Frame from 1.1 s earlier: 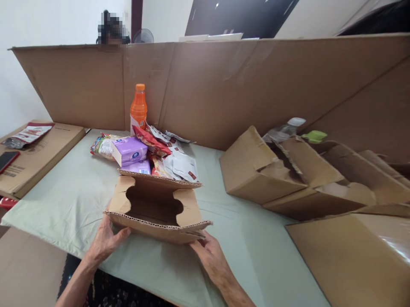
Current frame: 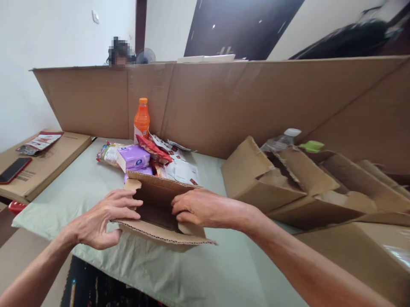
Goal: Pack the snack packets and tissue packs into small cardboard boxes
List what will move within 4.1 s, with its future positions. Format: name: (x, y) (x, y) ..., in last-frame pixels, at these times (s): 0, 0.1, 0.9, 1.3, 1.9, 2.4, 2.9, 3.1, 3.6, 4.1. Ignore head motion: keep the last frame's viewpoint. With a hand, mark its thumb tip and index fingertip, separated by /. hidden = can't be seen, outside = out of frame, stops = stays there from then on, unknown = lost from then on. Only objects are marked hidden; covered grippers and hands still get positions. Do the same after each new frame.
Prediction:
small cardboard box: (161, 213) (164, 214) (185, 218) (183, 220) (132, 225) (144, 227) (145, 227) (142, 229) (147, 230) (155, 226)
red and yellow snack packet: (161, 171) (161, 171) (161, 171) (161, 171) (161, 171) (161, 171) (172, 189) (209, 221) (198, 209) (268, 196)
left hand: (114, 233)/(143, 223) (119, 236)/(144, 226) (130, 222)/(145, 218) (126, 223)/(140, 228) (81, 237)/(92, 235) (96, 236)/(108, 236) (98, 235)/(110, 235) (97, 237)/(109, 235) (103, 240)/(114, 241) (103, 238)/(117, 240)

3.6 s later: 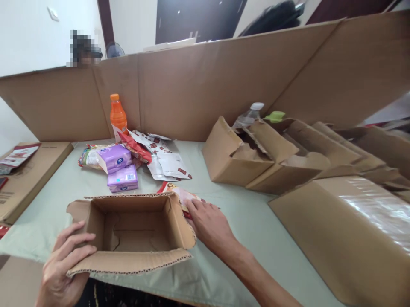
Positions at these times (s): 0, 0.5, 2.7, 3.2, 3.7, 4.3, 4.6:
small cardboard box: (131, 232) (137, 226) (139, 216) (141, 215) stops
red and yellow snack packet: (183, 198) (236, 175) (139, 226) (149, 222) stops
left hand: (86, 254)/(96, 253) (86, 252)/(99, 251) (110, 244)/(124, 229) (111, 252)/(133, 229) (113, 259)/(136, 227) (105, 260)/(133, 228) (104, 262)/(133, 228)
right hand: (189, 214)/(184, 206) (245, 189)/(248, 189) (153, 223)/(146, 231) (172, 195)/(157, 198) (176, 178)/(172, 167) (178, 177)/(176, 170) (177, 173)/(173, 169)

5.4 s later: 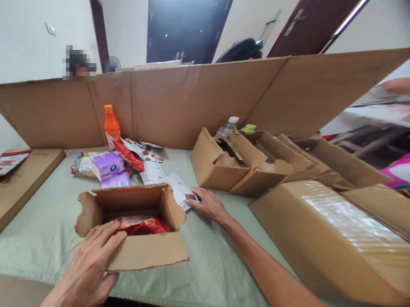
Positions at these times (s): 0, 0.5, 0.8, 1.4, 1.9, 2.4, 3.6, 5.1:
small cardboard box: (133, 224) (138, 226) (138, 227) (139, 228) (140, 233) (138, 233) (139, 228) (139, 228)
white snack pouch: (179, 190) (179, 191) (178, 192) (211, 198) (144, 203) (121, 222) (125, 221) (137, 218)
left hand: (100, 269)/(127, 235) (103, 273)/(128, 238) (102, 275)/(128, 239) (102, 275)/(128, 240) (105, 278)/(131, 240) (107, 275)/(131, 241) (110, 274)/(135, 238) (107, 278)/(132, 237)
right hand: (188, 200)/(189, 195) (182, 196)/(185, 198) (182, 196)/(185, 198) (206, 199)/(208, 197) (151, 204)/(145, 199) (130, 223)/(132, 224) (140, 221)/(134, 227) unknown

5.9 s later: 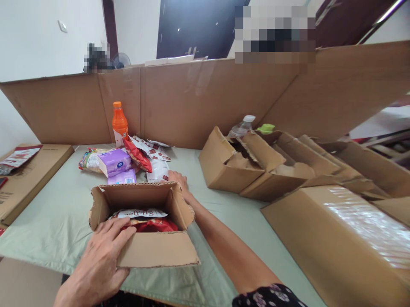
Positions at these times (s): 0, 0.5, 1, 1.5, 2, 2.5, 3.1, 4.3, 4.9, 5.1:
small cardboard box: (143, 223) (144, 225) (145, 223) (145, 225) (146, 225) (147, 226) (148, 224) (147, 221) (148, 213) (148, 215)
white snack pouch: (158, 171) (158, 173) (158, 172) (158, 172) (162, 168) (166, 175) (185, 178) (136, 208) (142, 204) (142, 204)
left hand: (112, 266)/(136, 232) (113, 267)/(137, 233) (113, 266)/(138, 232) (110, 267)/(137, 232) (110, 268)/(137, 232) (111, 267)/(138, 232) (116, 266)/(139, 234) (121, 260)/(140, 233) (128, 251)/(128, 229) (137, 262)/(132, 231)
right hand: (163, 181)/(167, 177) (158, 184)/(161, 178) (162, 182)/(166, 179) (162, 181)/(163, 173) (171, 170)/(174, 168) (174, 182)/(178, 183) (186, 194)/(193, 195) (161, 209)/(156, 213) (156, 187)/(144, 179) (159, 183)/(149, 180)

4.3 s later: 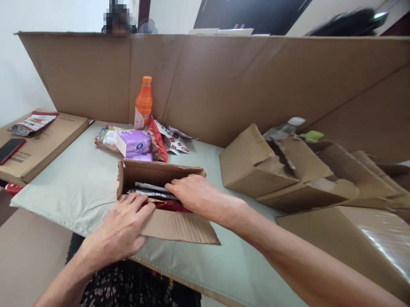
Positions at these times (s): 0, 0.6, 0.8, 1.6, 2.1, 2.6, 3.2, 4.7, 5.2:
small cardboard box: (165, 202) (169, 195) (168, 196) (166, 190) (163, 195) (163, 194) (163, 197) (106, 195) (103, 196)
white snack pouch: (154, 188) (164, 185) (164, 185) (164, 185) hidden hidden hidden hidden hidden
left hand: (135, 231)/(156, 211) (146, 224)/(148, 205) (152, 235)/(150, 207) (136, 212)/(146, 199) (130, 192)/(125, 171) (131, 194)/(134, 180) (132, 207)/(129, 182) (79, 211)/(73, 185) (78, 215)/(75, 189)
right hand: (178, 193)/(171, 196) (179, 171)/(165, 162) (186, 167)/(172, 163) (178, 163)/(176, 152) (195, 173)/(184, 180) (196, 197)/(181, 185) (184, 215)/(187, 186) (132, 207)/(133, 182) (135, 206)/(134, 184)

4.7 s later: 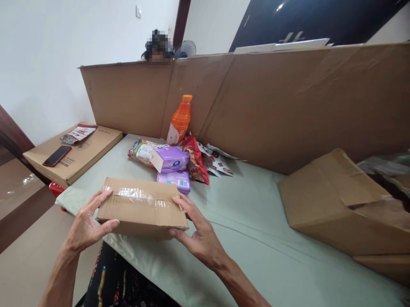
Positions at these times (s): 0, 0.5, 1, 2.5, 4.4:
small cardboard box: (142, 207) (140, 208) (125, 200) (89, 145) (129, 111)
left hand: (116, 219)/(112, 191) (113, 222)/(111, 195) (101, 209)/(98, 189) (79, 147)/(73, 142) unknown
right hand: (170, 227)/(172, 199) (171, 226)/(171, 200) (151, 207)/(151, 186) (103, 142)/(108, 132) (152, 203)/(147, 199)

